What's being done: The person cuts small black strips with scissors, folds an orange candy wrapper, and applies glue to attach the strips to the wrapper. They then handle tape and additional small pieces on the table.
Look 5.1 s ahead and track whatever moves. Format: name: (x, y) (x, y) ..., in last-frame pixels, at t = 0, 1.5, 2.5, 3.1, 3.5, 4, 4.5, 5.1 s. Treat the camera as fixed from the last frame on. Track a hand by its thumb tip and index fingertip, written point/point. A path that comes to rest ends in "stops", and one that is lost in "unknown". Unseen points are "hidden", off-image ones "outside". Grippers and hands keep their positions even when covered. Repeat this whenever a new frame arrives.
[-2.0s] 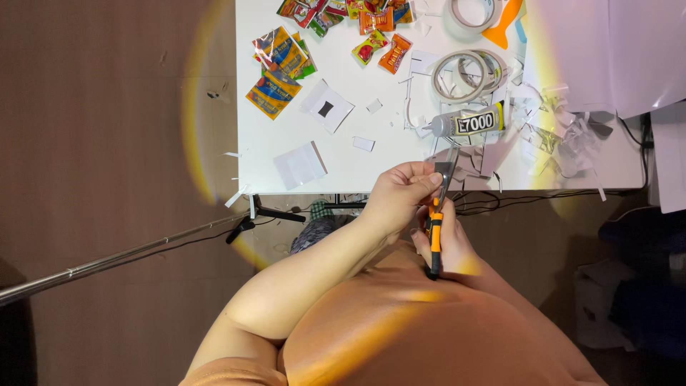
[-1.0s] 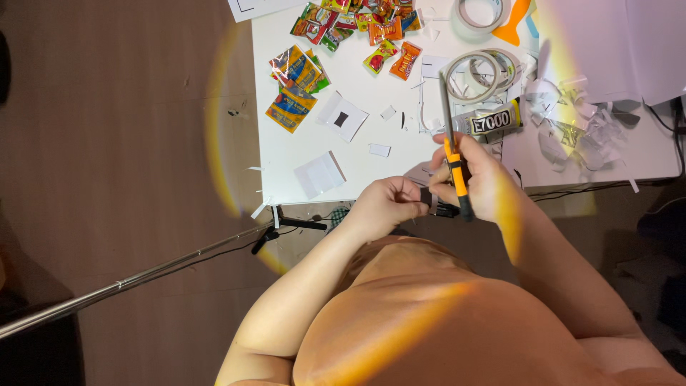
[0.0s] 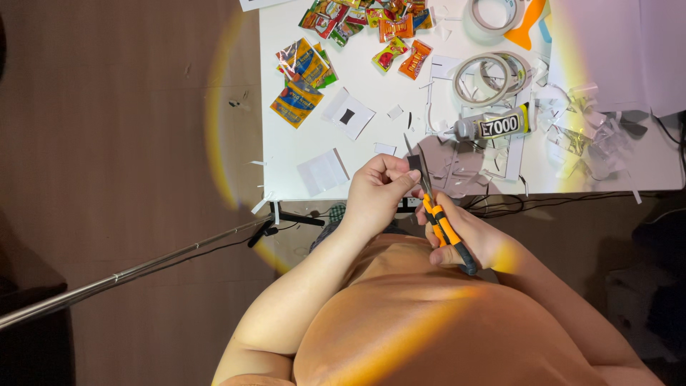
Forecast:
orange and black scissors: (430, 204) (440, 204) (451, 169) (414, 204) (418, 203) (436, 200) (451, 199) (468, 162)
small black strip: (414, 163) (435, 171) (414, 202) (398, 164) (400, 166) (388, 174) (380, 167) (380, 167)
small black strip with white backing: (385, 149) (385, 149) (385, 149) (385, 149) (385, 149) (385, 149) (400, 160) (423, 176)
left hand: (422, 173)/(413, 169) (431, 165)/(430, 162) (409, 200)/(405, 191) (392, 167)/(387, 163) (398, 167)/(393, 164) (392, 181)/(385, 173) (378, 149)/(378, 142) (418, 180)/(416, 186)
right hand: (425, 266)/(418, 203) (422, 237)/(431, 203) (420, 210)/(436, 162) (409, 246)/(403, 203) (407, 241)/(408, 209) (421, 228)/(424, 199) (434, 227)/(440, 195) (429, 192)/(452, 155)

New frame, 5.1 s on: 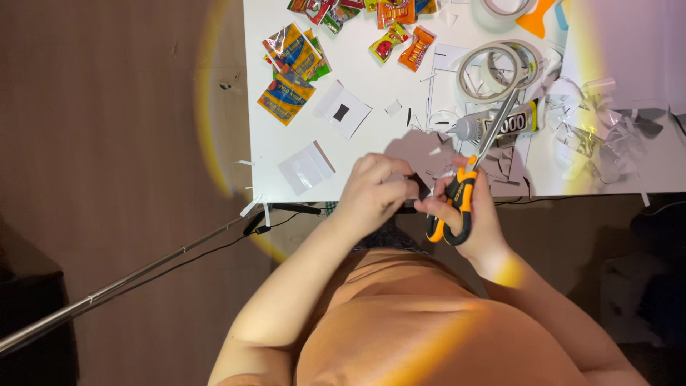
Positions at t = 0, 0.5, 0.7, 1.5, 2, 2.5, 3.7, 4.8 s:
orange and black scissors: (469, 169) (427, 188) (413, 219) (421, 218) (440, 214) (505, 187) (422, 220) (435, 221)
small black strip with white backing: (420, 187) (390, 181) (386, 177) (400, 179) (431, 182) (443, 187) (409, 183) (423, 184)
left hand: (415, 189)/(413, 195) (389, 186)/(383, 165) (381, 185)/(368, 158) (397, 185)/(390, 168) (426, 185)/(421, 172) (434, 188)/(424, 186) (407, 192)/(406, 177) (416, 192)/(414, 179)
right hand: (427, 201)/(452, 160) (410, 241)/(415, 176) (425, 293)/(401, 223) (410, 267)/(406, 224) (418, 248)/(430, 212) (451, 207)/(491, 176) (413, 277)/(412, 212) (419, 265)/(426, 221)

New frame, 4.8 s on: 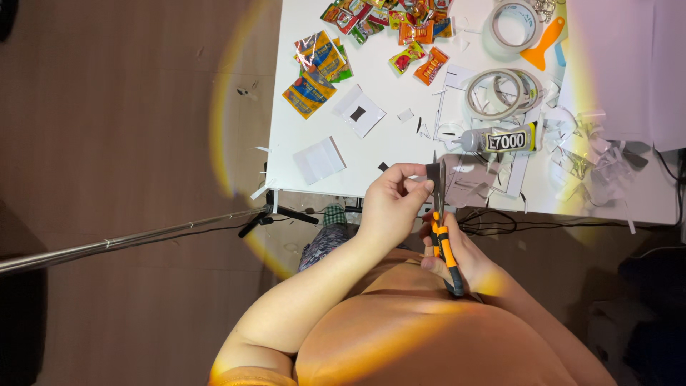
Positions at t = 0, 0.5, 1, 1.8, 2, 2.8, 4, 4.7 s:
orange and black scissors: (438, 220) (442, 219) (442, 218) (452, 181) (399, 153) (450, 152) (464, 149) (465, 143)
small black strip with white backing: (433, 176) (437, 173) (440, 174) (368, 168) (363, 172) (400, 175) (410, 174) (412, 171)
left hand: (426, 183)/(424, 172) (434, 185)/(432, 173) (436, 186)/(437, 171) (362, 170)/(366, 161) (361, 180)/(361, 171) (398, 175)/(400, 173) (395, 165)/(402, 168) (402, 175)/(403, 165)
right hand: (420, 259)/(429, 221) (423, 249)/(430, 214) (420, 246)/(431, 211) (429, 209)/(445, 168) (394, 180)/(399, 144) (413, 171)/(450, 135) (419, 180)/(456, 135) (420, 172)/(463, 125)

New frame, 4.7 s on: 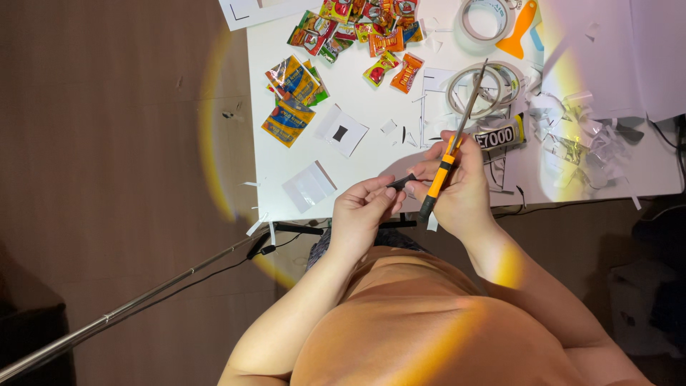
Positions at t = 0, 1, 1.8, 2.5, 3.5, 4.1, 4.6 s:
orange and black scissors: (450, 151) (403, 207) (452, 202) (443, 172) hidden (424, 166) (424, 166)
small black strip with white backing: (402, 183) (383, 167) (421, 165) (379, 182) (368, 181) stops
orange candy wrapper with white back: (341, 132) (341, 132) (341, 132) (341, 132) (341, 132) (354, 161) (382, 152)
left hand: (392, 191)/(392, 179) (371, 172)/(372, 163) (412, 168)/(412, 160) (372, 186)/(367, 181) (345, 230)/(337, 237) (341, 177)/(330, 162) (369, 166)/(369, 146)
right hand: (409, 186)/(445, 134) (413, 251)/(397, 200) (434, 234)/(435, 196) (475, 194)/(453, 167) (366, 142)/(359, 129) (367, 164)/(366, 156) (381, 163)/(383, 161)

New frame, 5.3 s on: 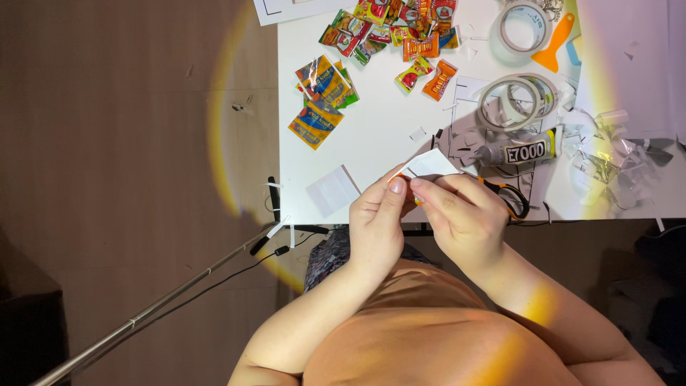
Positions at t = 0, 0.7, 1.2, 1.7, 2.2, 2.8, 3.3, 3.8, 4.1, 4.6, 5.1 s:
orange candy wrapper with white back: (422, 173) (424, 173) (438, 171) (431, 152) (441, 157) (417, 158) (428, 173) (435, 167) (428, 169) (434, 179) (439, 187)
left hand: (399, 179)/(411, 159) (395, 176)/(409, 172) (406, 168)/(417, 176) (432, 178)/(385, 147) (436, 186)/(394, 158) (412, 189)/(370, 160) (416, 199)/(407, 171) (415, 186)/(412, 168) (413, 188)/(408, 160) (427, 200)/(407, 155) (426, 202)/(421, 161)
right hand: (426, 187)/(412, 182) (426, 195)/(435, 178) (440, 190)/(452, 182) (459, 184)/(460, 185) (459, 178)/(458, 187) (436, 179)/(431, 191) (526, 114)/(540, 122) (447, 180)/(449, 176) (442, 182)/(447, 176) (459, 186)/(454, 163) (469, 184)/(457, 173)

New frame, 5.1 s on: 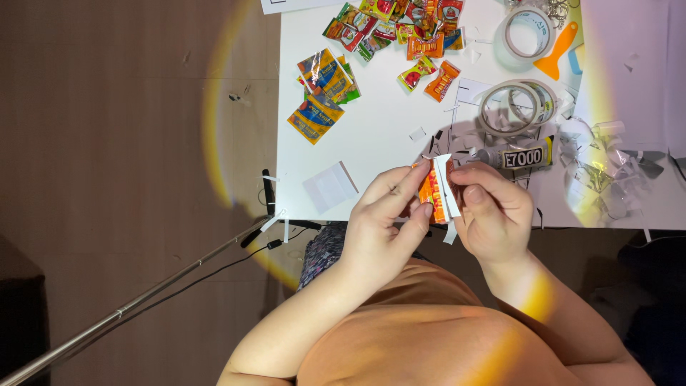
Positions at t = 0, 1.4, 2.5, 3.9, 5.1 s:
orange candy wrapper with white back: (438, 190) (435, 206) (439, 228) (434, 208) (439, 228)
left hand: (426, 204)/(423, 163) (452, 216)/(442, 179) (440, 204)/(436, 200) (410, 201)/(410, 203) (421, 215)/(433, 212)
right hand: (469, 188)/(457, 177) (449, 210)/(479, 180) (442, 227)/(470, 180) (431, 219)/(456, 156) (428, 250)/(496, 188)

